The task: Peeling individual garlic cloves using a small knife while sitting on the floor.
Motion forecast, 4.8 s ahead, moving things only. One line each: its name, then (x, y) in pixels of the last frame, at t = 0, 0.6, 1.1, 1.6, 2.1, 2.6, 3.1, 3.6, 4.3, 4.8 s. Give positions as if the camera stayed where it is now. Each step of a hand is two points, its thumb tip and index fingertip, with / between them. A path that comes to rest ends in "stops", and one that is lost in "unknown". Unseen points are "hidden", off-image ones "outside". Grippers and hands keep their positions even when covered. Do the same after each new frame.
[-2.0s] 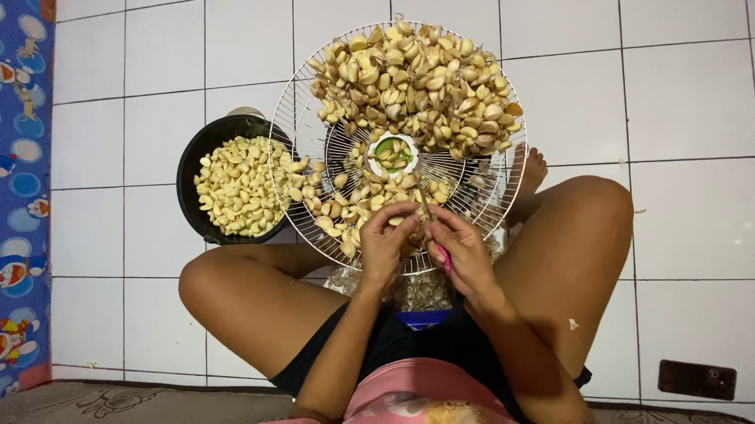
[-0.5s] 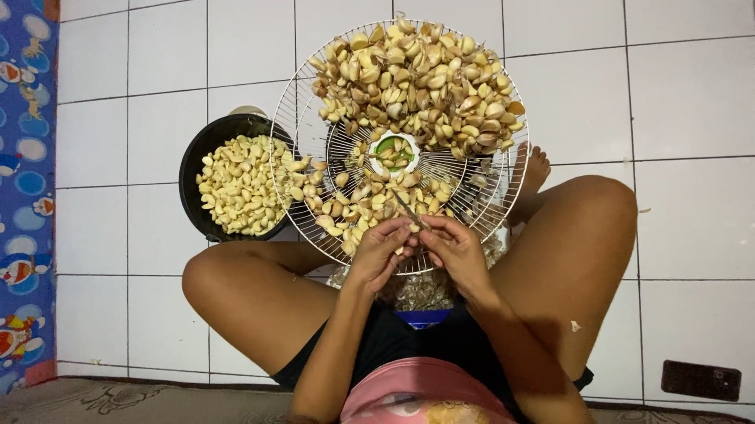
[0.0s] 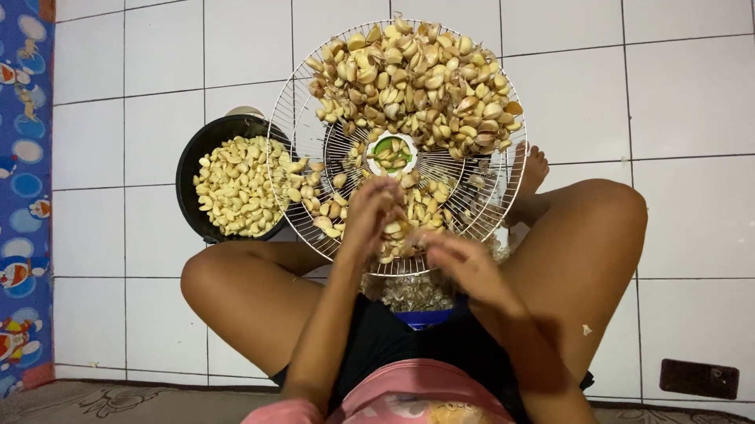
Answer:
small knife with pink handle: (427, 241) (422, 234) (428, 234) (429, 233) (423, 232) (427, 235) (438, 231) (426, 235) (440, 231) (433, 246)
garlic clove: hidden (400, 200) (408, 218) (412, 219) (406, 221) (404, 210) (408, 217) (405, 215) (396, 214) (371, 218)
left hand: (392, 190)/(393, 179) (401, 199)/(402, 185) (409, 217)/(412, 210) (414, 223)/(405, 201) (410, 224)/(401, 200) (399, 217)/(394, 197) (406, 224)/(392, 195) (405, 219)/(397, 202) (387, 211)/(395, 205) (352, 188)/(379, 192)
right hand: (427, 250)/(417, 239) (417, 250)/(411, 216) (428, 236)/(422, 212) (432, 225)/(425, 208) (424, 231)/(416, 209) (424, 230)/(419, 208) (439, 219)/(437, 196) (425, 229)/(418, 204) (442, 220)/(440, 193) (435, 258)/(423, 241)

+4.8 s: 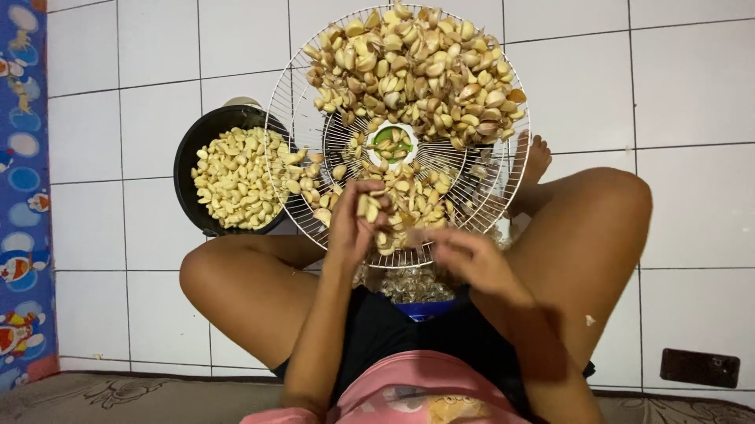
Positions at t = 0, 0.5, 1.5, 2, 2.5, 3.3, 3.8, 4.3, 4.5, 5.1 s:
small knife with pink handle: (434, 239) (424, 280) (445, 230) (470, 208) (440, 215) (445, 206) (415, 285) (459, 216) (453, 227) (438, 223)
garlic clove: hidden hidden hidden hidden hidden hidden hidden (439, 202) (439, 209) (415, 207)
left hand: (352, 181)/(380, 185) (429, 179)/(434, 172) (414, 202)/(416, 193) (414, 204)/(417, 191) (421, 209)/(425, 198) (420, 213)/(420, 199) (444, 188)/(445, 184) (429, 205)/(431, 193) (442, 220)/(440, 203) (410, 199)/(418, 190)
right hand: (436, 252)/(425, 234) (424, 299)/(416, 268) (449, 218)/(440, 202) (477, 206)/(464, 187) (441, 221)/(440, 195) (439, 221)/(447, 194) (411, 306)/(412, 295) (461, 217)/(456, 192) (452, 220)/(447, 196) (439, 220)/(429, 200)

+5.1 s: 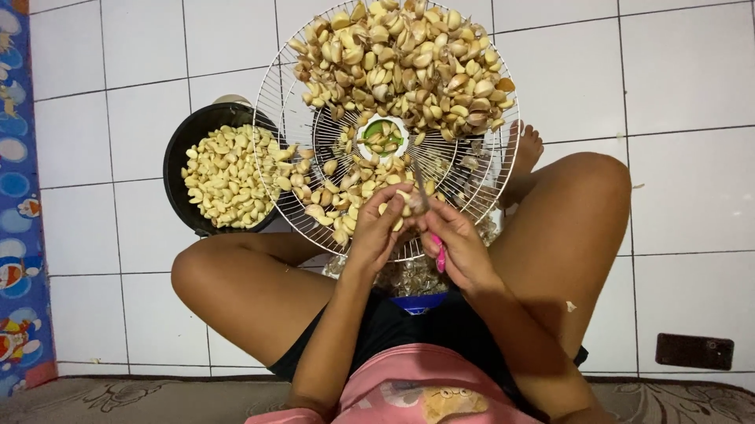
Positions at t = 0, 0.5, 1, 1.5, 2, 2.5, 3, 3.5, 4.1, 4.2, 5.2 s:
small knife with pink handle: (429, 217) (400, 284) (440, 205) (416, 210) (414, 213) (408, 209) (421, 210) (430, 216) (418, 219) (418, 215) (428, 211)
garlic clove: hidden hidden (400, 175) (404, 194) (399, 197) (397, 200) (405, 194) (405, 193) (403, 197) (406, 194) (410, 203)
left hand: (401, 194)/(409, 184) (392, 143)/(396, 145) (412, 176)/(408, 160) (399, 197)/(398, 186) (391, 198)/(386, 194) (392, 204)/(386, 197) (400, 193)/(399, 180) (402, 199)/(397, 186) stops
right hand: (430, 214)/(420, 194) (401, 305)/(396, 282) (444, 207)/(437, 182) (421, 218)/(416, 185) (417, 214)/(409, 186) (412, 224)/(409, 189) (423, 211)/(419, 187) (429, 204)/(429, 179) (416, 215)/(413, 190) (417, 213)/(415, 186) (439, 212)/(422, 202)

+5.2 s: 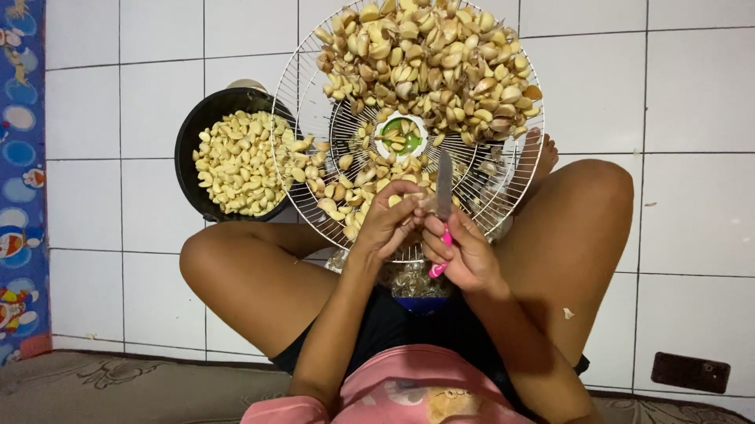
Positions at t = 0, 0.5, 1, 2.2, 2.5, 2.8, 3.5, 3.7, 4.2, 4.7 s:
small knife with pink handle: (444, 212) (391, 310) (419, 259) (422, 209) (431, 210) (442, 223) (414, 337) (407, 336) (486, 228) (425, 225)
garlic clove: hidden hidden hidden (409, 211) (413, 202) (424, 244) hidden hidden hidden hidden
left hand: (415, 200)/(415, 189) (238, 157)/(230, 150) (395, 190)/(398, 182) (416, 190)/(416, 201) (402, 173)/(407, 177) (407, 176)/(419, 186) (438, 240)/(441, 235) (421, 218)/(421, 200) (444, 237)/(448, 232) (411, 215)/(413, 199)
right hand: (454, 213)/(438, 202) (411, 323)/(383, 309) (405, 279)/(398, 238) (419, 223)/(427, 196) (439, 228)/(438, 201) (445, 224)/(440, 198) (437, 342)/(399, 329) (430, 338)/(397, 325) (487, 216)/(480, 184) (428, 242)/(427, 208)

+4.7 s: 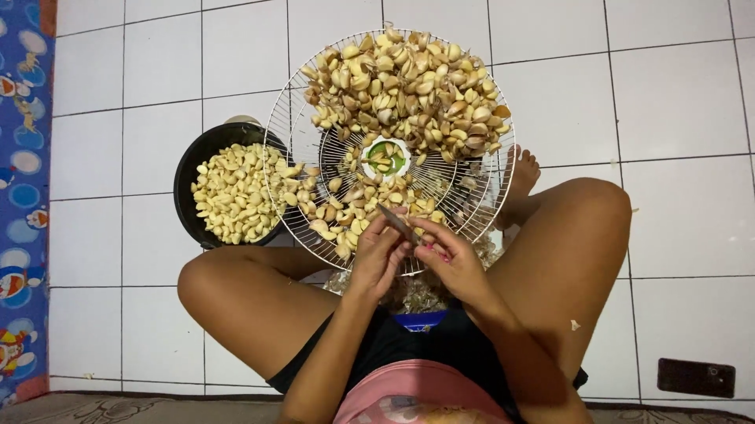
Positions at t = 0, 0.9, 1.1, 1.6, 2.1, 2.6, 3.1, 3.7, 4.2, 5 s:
small knife with pink handle: (413, 236) (422, 241) (422, 240) (417, 262) (416, 244) (430, 228) (429, 243) (436, 241) (424, 241) (418, 241)
garlic clove: (399, 230) (410, 222) (408, 223) (383, 208) hidden hidden hidden hidden hidden hidden
garlic clove: hidden hidden hidden hidden (392, 193) (411, 211) (409, 211) (403, 213) (401, 222) (397, 224)
left hand: (400, 226)/(402, 211) (407, 221)/(403, 212) (403, 221)/(401, 216) (384, 202)/(385, 194) (402, 196)/(401, 193) (409, 217)/(402, 209) (409, 215)/(398, 210) (397, 214)/(401, 207) (397, 226)/(399, 211) (406, 230)/(397, 215)
right hand: (417, 252)/(414, 218) (422, 241)/(424, 205) (421, 237)/(416, 213) (416, 268)/(396, 249) (406, 258)/(398, 226) (435, 230)/(424, 206) (425, 231)/(420, 206) (429, 225)/(430, 193) (424, 232)/(418, 208) (414, 238)/(409, 214)

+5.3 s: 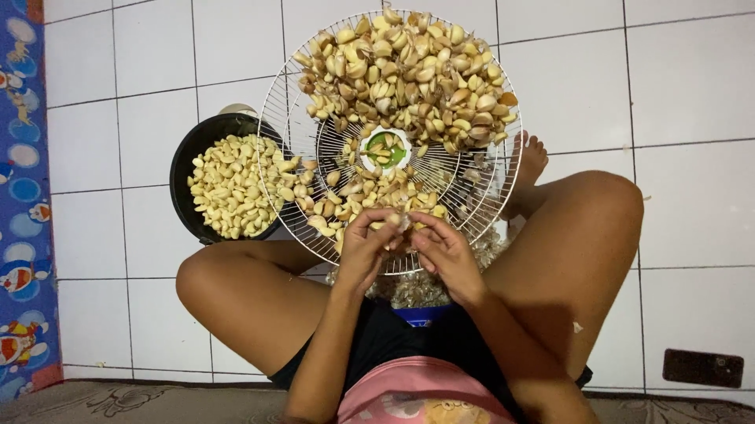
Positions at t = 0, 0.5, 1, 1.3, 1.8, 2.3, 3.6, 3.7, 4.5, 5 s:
small knife with pink handle: (421, 240) (408, 293) (440, 232) (429, 234) (424, 209) (426, 234) (424, 225) (424, 262) (434, 221) (426, 235)
garlic clove: hidden hidden (416, 197) (411, 214) (416, 217) (410, 212) (404, 203) hidden hidden hidden
left hand: (394, 221)/(392, 211) (413, 167)/(411, 161) (408, 199)/(416, 188) (402, 213)/(410, 206) (418, 214)/(412, 198) (407, 214)/(403, 200) (397, 180)/(411, 182) (398, 162)/(398, 159) (402, 196)/(411, 189) (410, 218)/(411, 206)
right hand: (419, 236)/(414, 214) (394, 317)/(400, 310) (440, 225)/(435, 194) (432, 235)/(423, 208) (427, 227)/(428, 200) (424, 234)/(423, 203) (427, 240)/(422, 213) (414, 272)/(400, 248) (441, 215)/(433, 188) (426, 222)/(420, 197)

